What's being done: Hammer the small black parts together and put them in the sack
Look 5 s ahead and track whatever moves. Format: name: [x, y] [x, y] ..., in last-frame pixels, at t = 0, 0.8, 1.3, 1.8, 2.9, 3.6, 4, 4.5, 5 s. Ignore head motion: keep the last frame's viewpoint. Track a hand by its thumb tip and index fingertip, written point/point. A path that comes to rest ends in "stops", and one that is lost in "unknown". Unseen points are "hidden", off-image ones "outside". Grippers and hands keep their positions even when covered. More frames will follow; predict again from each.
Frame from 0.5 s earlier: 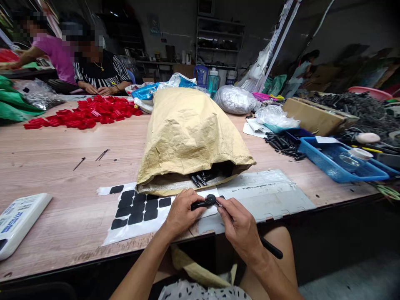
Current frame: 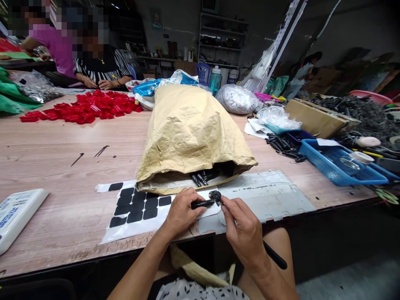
small hammer with black handle: [215, 196] [231, 187] [233, 188] [232, 187] [232, 188] [218, 195] [208, 195] [214, 196] [236, 185]
small black plastic part: [202, 203] [203, 203] [223, 269] hidden hidden hidden hidden hidden hidden
small black plastic part: hidden hidden hidden hidden [212, 199] [207, 203] [204, 204] [206, 204] [207, 203]
left hand: [204, 207]/[206, 204] [205, 204]/[207, 204] [219, 270]/[224, 271] unknown
right hand: [226, 209]/[219, 198] [242, 194]/[239, 188] [243, 194]/[239, 188] [243, 194]/[239, 188] [243, 194]/[239, 188] [230, 205]/[223, 194] [221, 209]/[211, 196] [227, 205]/[218, 195] [247, 191]/[243, 186]

